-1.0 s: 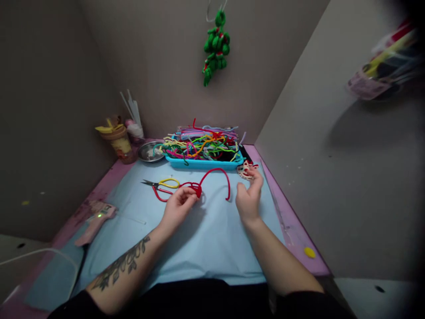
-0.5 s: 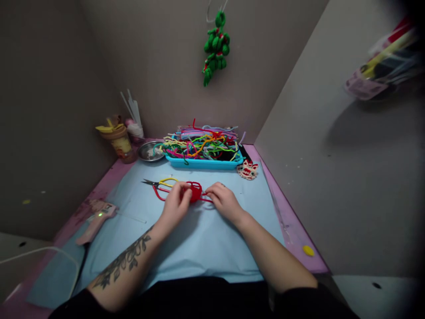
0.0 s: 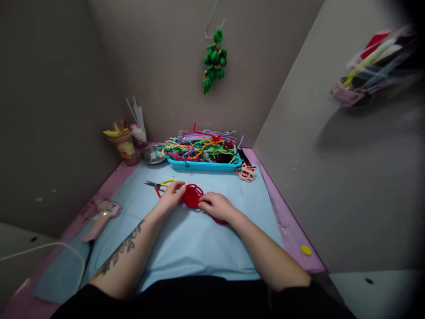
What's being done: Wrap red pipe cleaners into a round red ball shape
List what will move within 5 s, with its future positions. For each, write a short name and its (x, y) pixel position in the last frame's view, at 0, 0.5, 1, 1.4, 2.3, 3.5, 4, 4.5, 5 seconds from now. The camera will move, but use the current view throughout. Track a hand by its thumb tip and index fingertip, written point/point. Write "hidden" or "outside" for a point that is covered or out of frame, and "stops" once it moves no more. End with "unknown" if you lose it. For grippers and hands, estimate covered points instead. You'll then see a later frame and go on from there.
red pipe cleaner ball with tail: (193, 197) (200, 192) (193, 190) (198, 192) (200, 198) (200, 200) (198, 196) (196, 206) (195, 214)
left hand: (189, 187)/(186, 185) (187, 192)/(198, 181) (201, 202)/(193, 177) (203, 203)/(198, 183) (197, 194)/(199, 194) (199, 198)/(201, 194) (198, 200)/(198, 204) (198, 197)/(191, 196) (199, 202)/(194, 197)
right hand: (199, 204)/(198, 204) (209, 196)/(205, 185) (205, 193)/(205, 190) (202, 194)/(204, 196) (207, 192)/(206, 193) (207, 194)/(205, 197) (205, 198)/(204, 201) (205, 197)/(201, 197) (205, 200)/(198, 199)

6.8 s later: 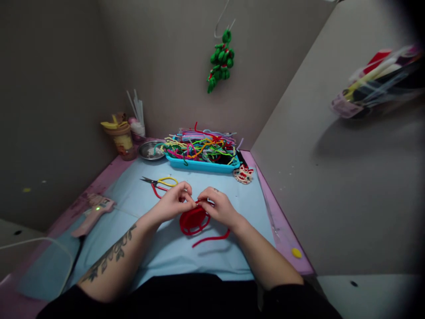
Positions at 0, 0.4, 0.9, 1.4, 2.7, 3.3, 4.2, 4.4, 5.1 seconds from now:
red pipe cleaner ball with tail: (194, 220) (193, 224) (191, 222) (196, 202) (187, 224) (190, 210) (194, 202) (193, 204) (191, 216)
left hand: (195, 205)/(190, 197) (194, 209)/(190, 198) (196, 207)/(191, 201) (195, 198)/(191, 202) (197, 208)/(195, 205) (195, 205)/(192, 199) (197, 200)/(192, 196) stops
right hand: (202, 202)/(197, 202) (203, 207)/(197, 205) (201, 202)/(200, 205) (202, 199)/(201, 200) (197, 213)/(193, 218) (200, 202)/(198, 198) (202, 202)/(196, 200) (200, 203)/(194, 202) (205, 203)/(201, 206)

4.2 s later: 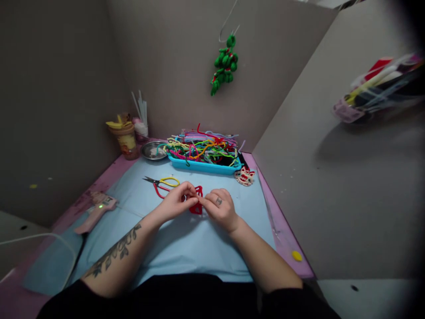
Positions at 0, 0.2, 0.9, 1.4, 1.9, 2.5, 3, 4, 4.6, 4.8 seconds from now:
red pipe cleaner ball with tail: (196, 202) (195, 204) (193, 216) (193, 220) (196, 213) (195, 208) (198, 213) (202, 197) (198, 186) (197, 184)
left hand: (199, 200)/(194, 196) (199, 201)/(193, 196) (198, 205)/(192, 195) (198, 207)/(194, 196) (197, 204)/(193, 200) (195, 200)/(191, 197) (197, 201)/(193, 197) (188, 182)/(186, 178) (192, 186)/(192, 178) (193, 186)/(189, 175)
right hand: (203, 202)/(198, 200) (201, 203)/(196, 202) (207, 203)/(203, 206) (207, 203)/(202, 207) (206, 203)/(203, 205) (204, 200)/(202, 198) (206, 201)/(202, 203) (212, 189)/(211, 192) (207, 201)/(200, 199) (210, 195)/(207, 194)

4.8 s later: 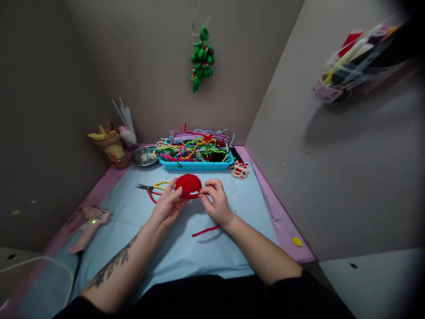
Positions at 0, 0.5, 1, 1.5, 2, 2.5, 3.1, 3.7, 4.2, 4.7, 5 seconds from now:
red pipe cleaner ball with tail: (189, 186) (190, 187) (191, 186) (192, 192) (196, 194) (196, 195) (196, 195) (186, 190) (173, 183) (167, 181) (175, 184)
left hand: (185, 189)/(180, 178) (187, 190)/(184, 178) (189, 191)/(179, 179) (188, 191)/(181, 179) (191, 195)/(183, 180) (191, 197)/(180, 178) (195, 198)/(180, 180) (185, 189)/(172, 179) (174, 183)/(160, 176) (165, 180)/(153, 176) (172, 183)/(166, 178)
right hand: (203, 195)/(199, 195) (201, 193)/(201, 193) (199, 190)/(198, 193) (201, 189)/(202, 179) (197, 196)/(196, 180) (196, 197)/(196, 180) (196, 195)/(196, 181) (194, 194)/(197, 189) (194, 203)/(199, 207) (210, 196)/(214, 197) (206, 187)/(206, 186)

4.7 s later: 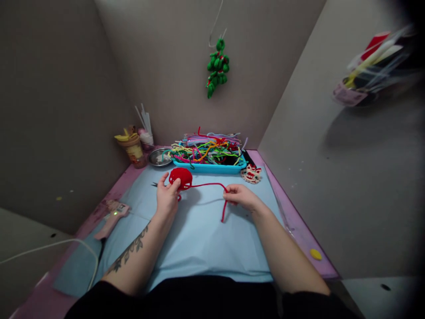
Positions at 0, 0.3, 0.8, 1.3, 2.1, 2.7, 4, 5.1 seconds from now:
red pipe cleaner ball with tail: (181, 179) (188, 182) (190, 182) (193, 183) (190, 183) (194, 186) (196, 187) (200, 185)
left hand: (179, 178)/(168, 174) (185, 181)/(179, 176) (188, 182)/(184, 178) (190, 183)/(188, 177) (190, 184)/(179, 177) (193, 185)/(185, 180) (193, 185)/(188, 179) (194, 186)/(194, 179)
right hand: (221, 196)/(225, 198) (218, 187)/(218, 186) (220, 183)/(221, 184) (211, 187)/(212, 189) (201, 199)/(204, 212) (205, 199)/(202, 201) (208, 197)/(206, 202) (205, 197)/(203, 198)

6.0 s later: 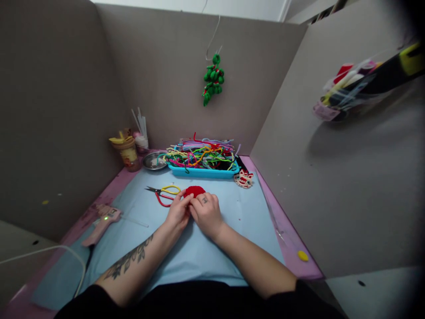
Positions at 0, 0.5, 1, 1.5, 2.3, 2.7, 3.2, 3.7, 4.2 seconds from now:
left hand: (194, 195)/(189, 189) (196, 196)/(191, 190) (187, 189)/(180, 184) (185, 188)/(179, 184) (189, 190)/(186, 185) (188, 190)/(187, 185) (192, 192)/(192, 186) (188, 189)/(188, 184) (192, 191)/(189, 185)
right hand: (191, 205)/(192, 203) (190, 214)/(189, 213) (206, 203)/(207, 195) (200, 205)/(206, 193) (202, 201)/(199, 197) (207, 197)/(202, 197) (203, 201)/(199, 200) (207, 198)/(208, 191) (197, 199)/(200, 202)

